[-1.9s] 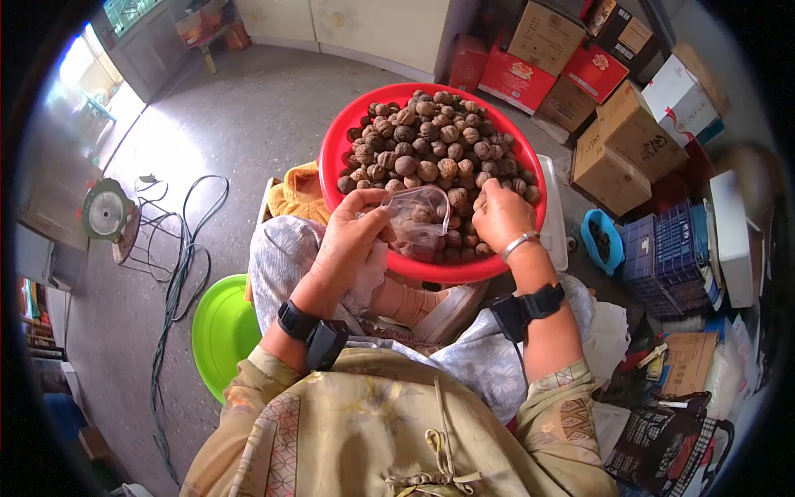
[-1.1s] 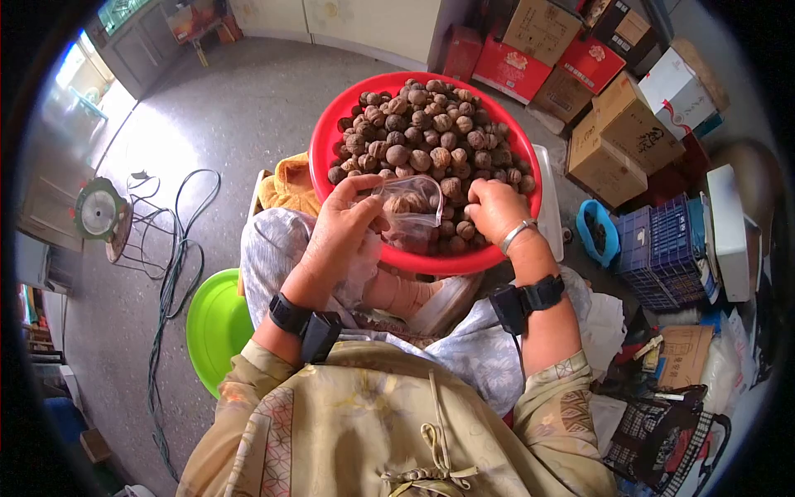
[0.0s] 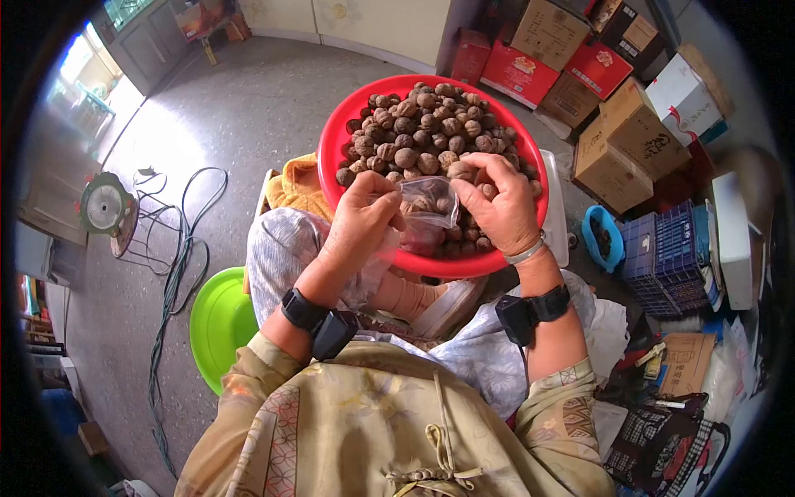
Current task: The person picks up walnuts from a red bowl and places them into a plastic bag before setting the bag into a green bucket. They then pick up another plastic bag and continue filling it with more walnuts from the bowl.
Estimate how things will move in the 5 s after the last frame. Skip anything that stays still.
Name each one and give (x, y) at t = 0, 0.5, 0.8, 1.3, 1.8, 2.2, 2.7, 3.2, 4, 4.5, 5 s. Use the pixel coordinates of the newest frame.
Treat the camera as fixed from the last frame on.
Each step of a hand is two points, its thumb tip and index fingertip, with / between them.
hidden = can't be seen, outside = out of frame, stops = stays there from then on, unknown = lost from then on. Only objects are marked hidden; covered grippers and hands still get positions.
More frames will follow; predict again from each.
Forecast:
left hand: (398, 194)/(397, 193) (399, 193)/(397, 193) (397, 193)/(396, 193) (394, 194)/(392, 198) (392, 195)/(390, 196) (395, 186)/(395, 187) (389, 179)/(387, 185) (376, 190)/(376, 196) (385, 198)/(389, 173) (388, 199)/(396, 179) (387, 198)/(396, 178)
right hand: (456, 185)/(464, 165) (453, 188)/(459, 168) (447, 182)/(452, 165) (461, 201)/(465, 183) (458, 178)/(469, 160) (441, 196)/(453, 181) (449, 210)/(459, 206) (458, 196)/(464, 192) (457, 182)/(464, 162) (487, 164)/(490, 160) (444, 216)/(451, 226)

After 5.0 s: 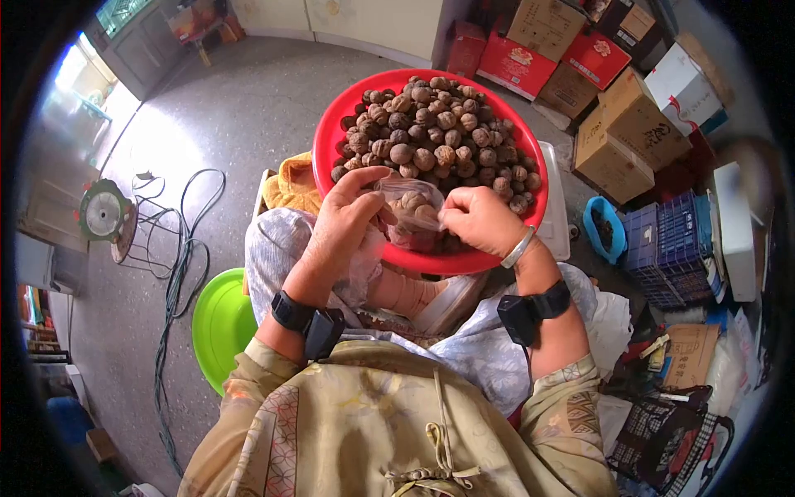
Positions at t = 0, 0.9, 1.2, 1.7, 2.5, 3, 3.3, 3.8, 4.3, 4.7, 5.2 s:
left hand: (381, 197)/(390, 175) (384, 195)/(389, 177) (381, 196)/(387, 178) (382, 195)/(388, 179) (385, 189)/(378, 159) (388, 180)/(382, 177) (404, 194)/(407, 179) (401, 187)/(397, 182) (402, 190)/(403, 180) (409, 192)/(410, 185) (419, 193)/(418, 189)
right hand: (440, 213)/(448, 223) (481, 164)/(489, 157) (464, 165)/(474, 146) (458, 158)/(467, 145) (444, 205)/(457, 201) (455, 204)/(471, 202) (460, 198)/(476, 199) (441, 203)/(447, 190) (444, 198)/(449, 195) stops

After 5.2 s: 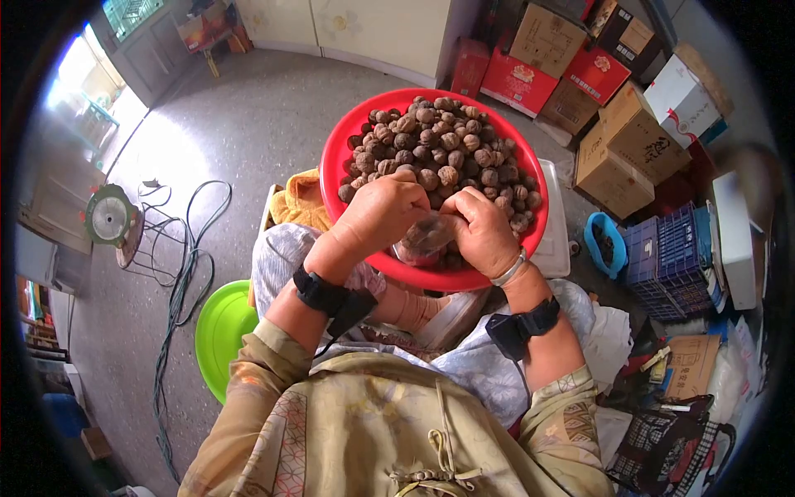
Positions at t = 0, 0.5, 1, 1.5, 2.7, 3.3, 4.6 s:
clear plastic zip bag: (425, 237) (426, 238) (396, 211) (192, 278) (264, 347) (282, 326) (281, 331)
left hand: (422, 213)/(421, 208) (427, 216)/(421, 211) (373, 184)/(367, 183) (178, 265)/(174, 267) (262, 345)/(260, 346) (281, 323)/(279, 323) (274, 337)/(273, 335)
right hand: (451, 215)/(449, 211) (455, 214)/(455, 211) (449, 206)/(457, 205) (405, 253)/(415, 251) (404, 255)/(408, 254) stops

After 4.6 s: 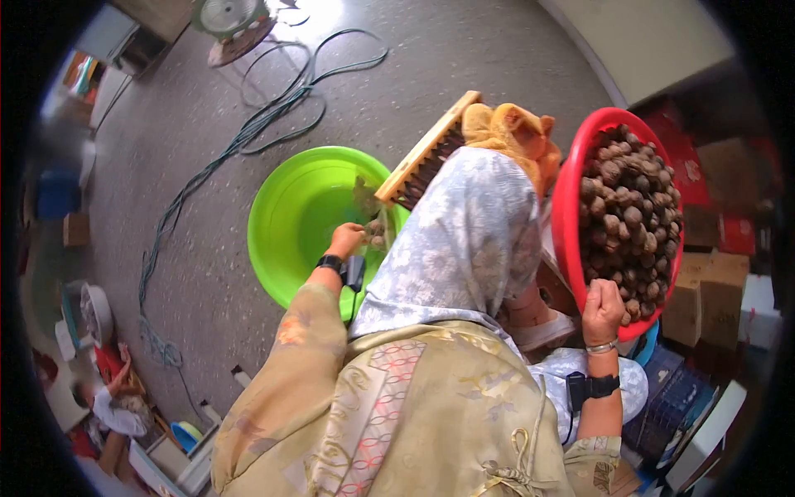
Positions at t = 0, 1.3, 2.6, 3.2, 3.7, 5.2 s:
clear plastic zip bag: hidden (573, 286) (601, 313) (596, 317) (596, 323) (584, 312)
left hand: (365, 235)/(363, 230) (595, 234)/(595, 247) (609, 294)/(598, 289) (618, 298)/(609, 282) (598, 308)/(596, 297) (582, 291)/(582, 286)
right hand: (596, 284)/(595, 285) (619, 313)/(609, 308) (649, 302)/(646, 299) (622, 308)/(618, 309) (623, 321)/(613, 328) (617, 286)/(619, 284)

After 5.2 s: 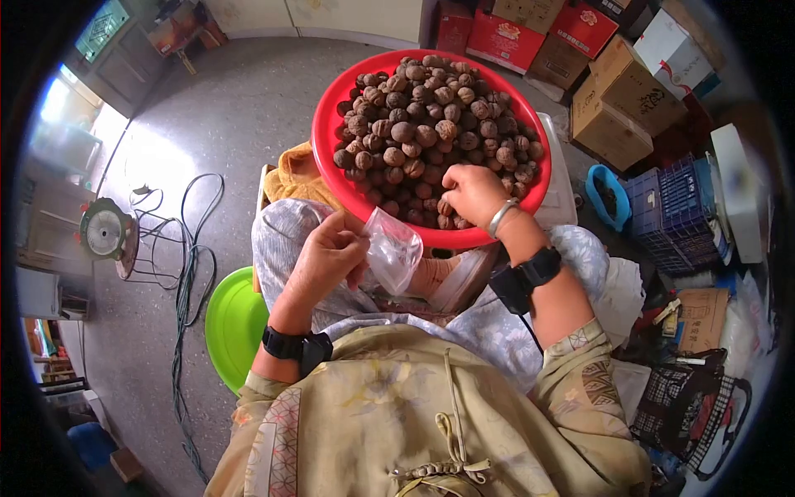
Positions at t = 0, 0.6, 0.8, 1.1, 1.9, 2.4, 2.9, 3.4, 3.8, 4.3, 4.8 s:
clear plastic zip bag: (391, 251) (396, 261) (399, 278) (409, 279) (405, 264) (402, 262) (402, 262) (406, 265) (400, 262) stops
brown walnut: hidden (408, 222) (411, 254) hidden hidden hidden hidden hidden hidden hidden hidden
left hand: (366, 239)/(364, 235) (377, 245)/(387, 234) (381, 248)/(394, 236) (388, 247)/(403, 240) (382, 244)/(398, 235) (382, 240)/(398, 231) (382, 239)/(399, 228) (382, 240)/(399, 230) (377, 241)/(395, 229) stops
right hand: (443, 194)/(447, 190) (415, 226)/(407, 209) (416, 266)/(406, 252) (430, 269)/(421, 255) (455, 200)/(454, 196) (448, 200)/(458, 188) (421, 203)/(418, 200) (447, 169)/(452, 163) (430, 150)/(424, 122) (428, 142)/(427, 119) (406, 145)/(399, 117)

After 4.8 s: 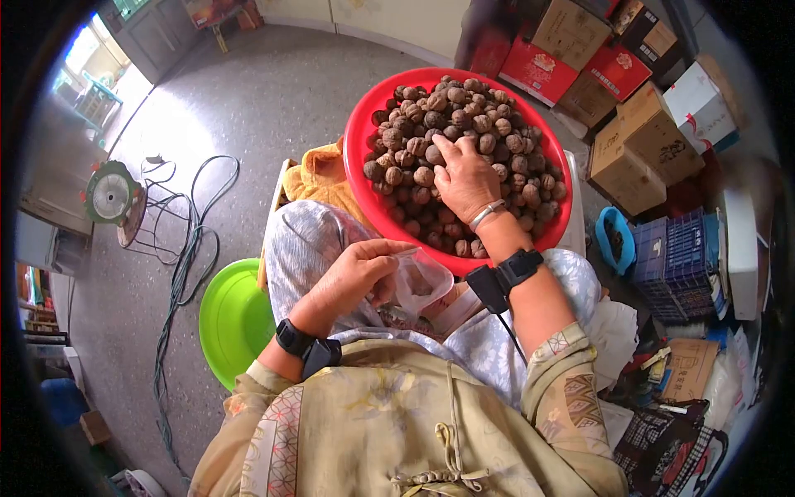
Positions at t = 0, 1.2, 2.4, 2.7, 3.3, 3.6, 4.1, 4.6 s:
right hand: (440, 168)/(438, 140) (440, 243)/(440, 223) (436, 255)/(442, 242) (450, 259)/(447, 239) (463, 205)/(470, 201) (455, 197)/(464, 180) (442, 200)/(439, 171) (443, 193)/(456, 182)

